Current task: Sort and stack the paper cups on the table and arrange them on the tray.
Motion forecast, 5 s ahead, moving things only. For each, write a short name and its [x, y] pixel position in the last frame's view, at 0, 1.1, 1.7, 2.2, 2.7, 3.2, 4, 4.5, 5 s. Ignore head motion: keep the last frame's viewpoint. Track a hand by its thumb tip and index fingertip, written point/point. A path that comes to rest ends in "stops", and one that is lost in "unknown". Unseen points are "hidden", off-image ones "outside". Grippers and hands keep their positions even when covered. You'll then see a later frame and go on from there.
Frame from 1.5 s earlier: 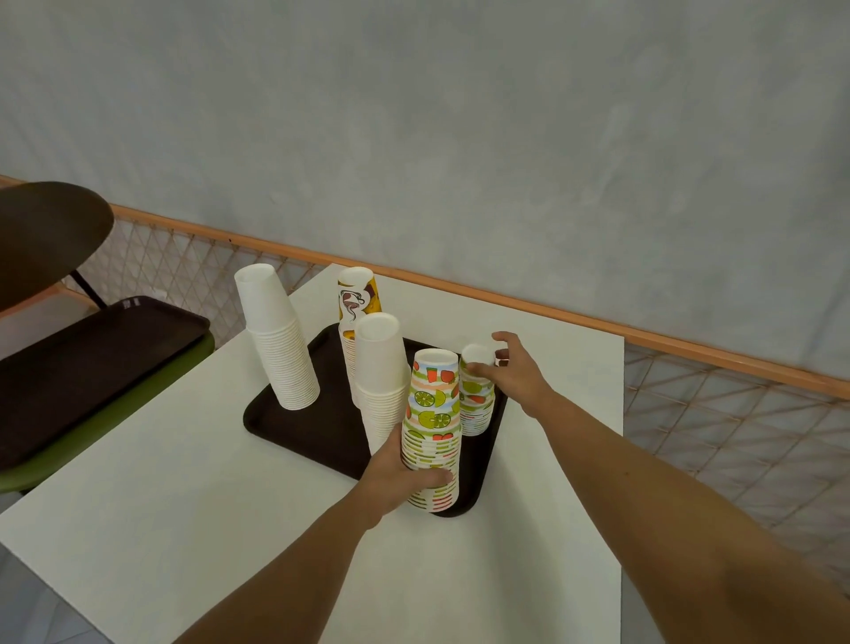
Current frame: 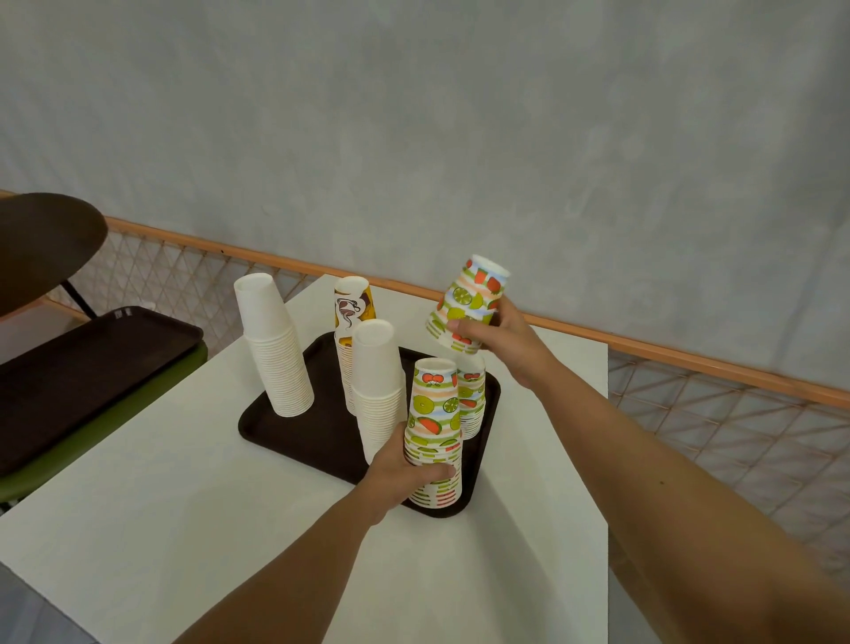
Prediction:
small bunch of fruit-print cups: [467, 304] [472, 370] [472, 370] [472, 370] [472, 370] hidden hidden hidden hidden
small bunch of fruit-print cups: [434, 400] [431, 388] [443, 388] [446, 364] [480, 298] [467, 362] stops
small bunch of fruit-print cups: hidden hidden hidden hidden [429, 408] [421, 405] [432, 401] [448, 358] [481, 302]
left hand: [456, 468]/[431, 423] [455, 453]/[431, 409] [464, 453]/[444, 411] [463, 462]/[441, 420] [451, 460]/[431, 420] [442, 458]/[423, 419] [459, 455]/[437, 411] [452, 468]/[431, 429] [442, 465]/[424, 432]
right hand: [449, 326]/[461, 298] [469, 331]/[477, 315] [429, 419]/[427, 379] [432, 387]/[435, 356] [458, 316]/[478, 290] [456, 349]/[482, 323] [422, 415]/[421, 383] [439, 362]/[442, 344] [465, 305]/[483, 289]

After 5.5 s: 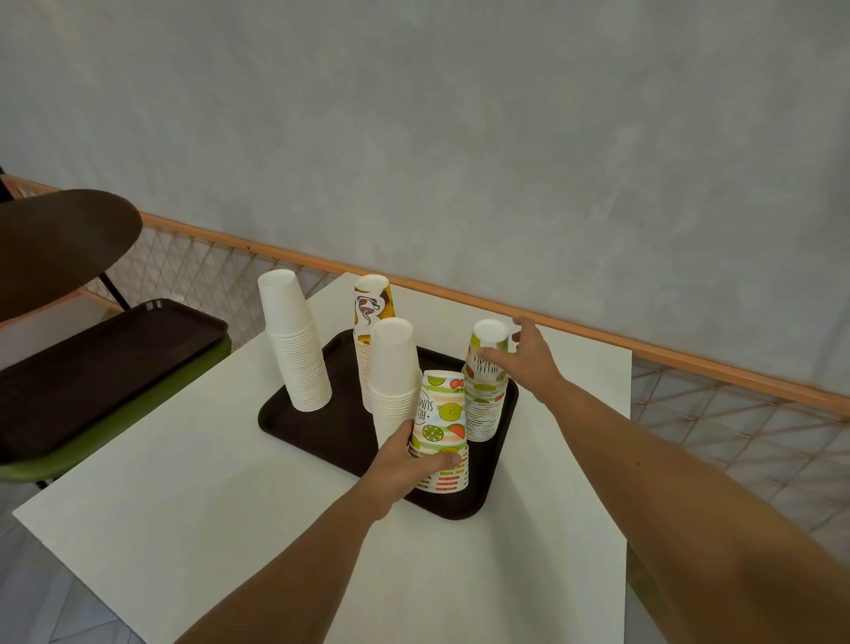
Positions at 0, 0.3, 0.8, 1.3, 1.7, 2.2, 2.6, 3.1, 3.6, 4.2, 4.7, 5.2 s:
fruit-print cup stack: [440, 433] [451, 426] [465, 429] [459, 432] [449, 424] [450, 414] [470, 395] [499, 331] [509, 298] [491, 339] hidden hidden
small bunch of fruit-print cups: [440, 412] [451, 407] [465, 403] [478, 341] [515, 289] [489, 348] [494, 342] hidden hidden hidden hidden hidden
left hand: [459, 457]/[443, 421] [471, 449]/[453, 415] [483, 453]/[465, 416] [473, 460]/[453, 422] [463, 453]/[447, 419] [464, 441]/[448, 413] [484, 422]/[469, 397] [518, 365]/[493, 330] [471, 309]/[478, 306] [462, 301]/[464, 299] [406, 266]/[415, 264] [260, 348]/[262, 348]
right hand: [478, 350]/[511, 320] [477, 348]/[496, 320] [449, 420]/[451, 390] [462, 353]/[471, 331] [490, 301]/[520, 280] [474, 344]/[499, 319] [486, 338]/[500, 323] [484, 341]/[489, 311] [492, 306]/[514, 276] [492, 297]/[508, 284] [435, 255]/[441, 243] [283, 344]/[304, 327]

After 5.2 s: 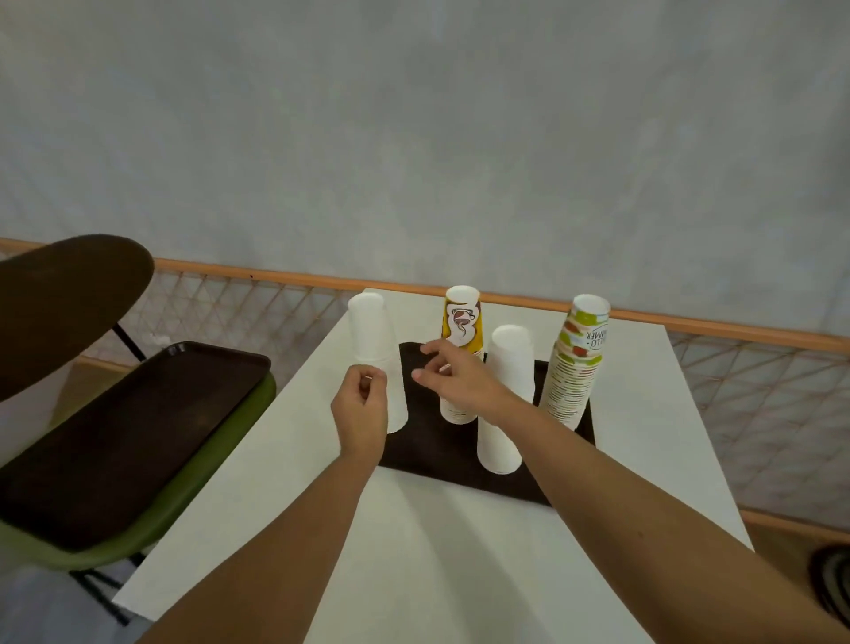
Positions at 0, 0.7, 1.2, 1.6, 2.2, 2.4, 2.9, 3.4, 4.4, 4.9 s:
wide white paper cup stack: [377, 359] [378, 357] [397, 328] [403, 317] [409, 310] stops
yellow coffee-print cup stack: [461, 345] [461, 345] [461, 345] [461, 345] [461, 345] [461, 345] [461, 345] [461, 345] [459, 317] [459, 316]
left hand: [380, 375]/[382, 375] [384, 387]/[371, 364] [395, 354]/[390, 335] [400, 340]/[395, 325] [404, 334]/[400, 321] [403, 336]/[398, 322] [399, 365]/[395, 357] [429, 386]/[432, 377] [442, 352]/[444, 343] [441, 355]/[442, 347]
right hand: [411, 368]/[417, 347] [380, 390]/[402, 375] [395, 357]/[416, 349] [399, 343]/[422, 338] [409, 339]/[428, 334] [406, 341]/[427, 335] [403, 377]/[421, 373] [432, 416]/[470, 399] [464, 358]/[479, 356] [465, 360]/[478, 359]

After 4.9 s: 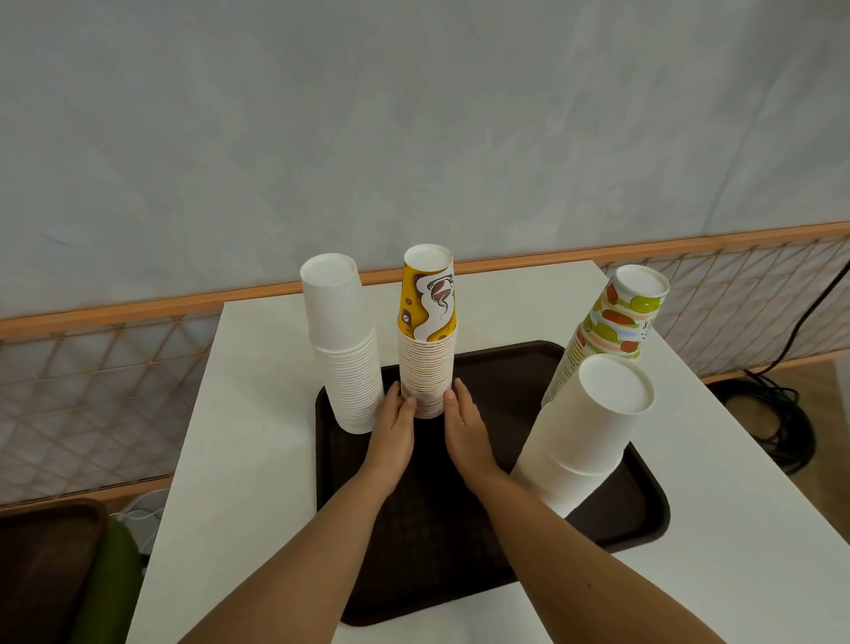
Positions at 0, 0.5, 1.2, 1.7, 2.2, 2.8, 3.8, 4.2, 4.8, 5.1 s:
narrow white paper cup stack: [583, 436] [583, 436] [583, 436] [560, 425] [511, 355] [500, 328] stops
fruit-print cup stack: [608, 335] [608, 335] [608, 335] [608, 335] [608, 335] [608, 335] [608, 335] [608, 335] [592, 328] [586, 323]
left hand: [412, 394]/[400, 375] [419, 438]/[420, 425] [496, 493]/[495, 485] [520, 452]/[503, 437] [483, 394]/[468, 385] [487, 384]/[468, 365] [543, 421]/[541, 414] [569, 389]/[545, 379] [555, 366]/[542, 361] [550, 363]/[535, 357]
right hand: [447, 388]/[454, 374] [442, 510]/[441, 478] [589, 518]/[587, 502] [553, 474]/[553, 427] [508, 400]/[516, 373] [500, 370]/[511, 352] [598, 422]/[600, 421] [627, 367]/[600, 371] [608, 339]/[573, 349] [602, 334]/[568, 344]

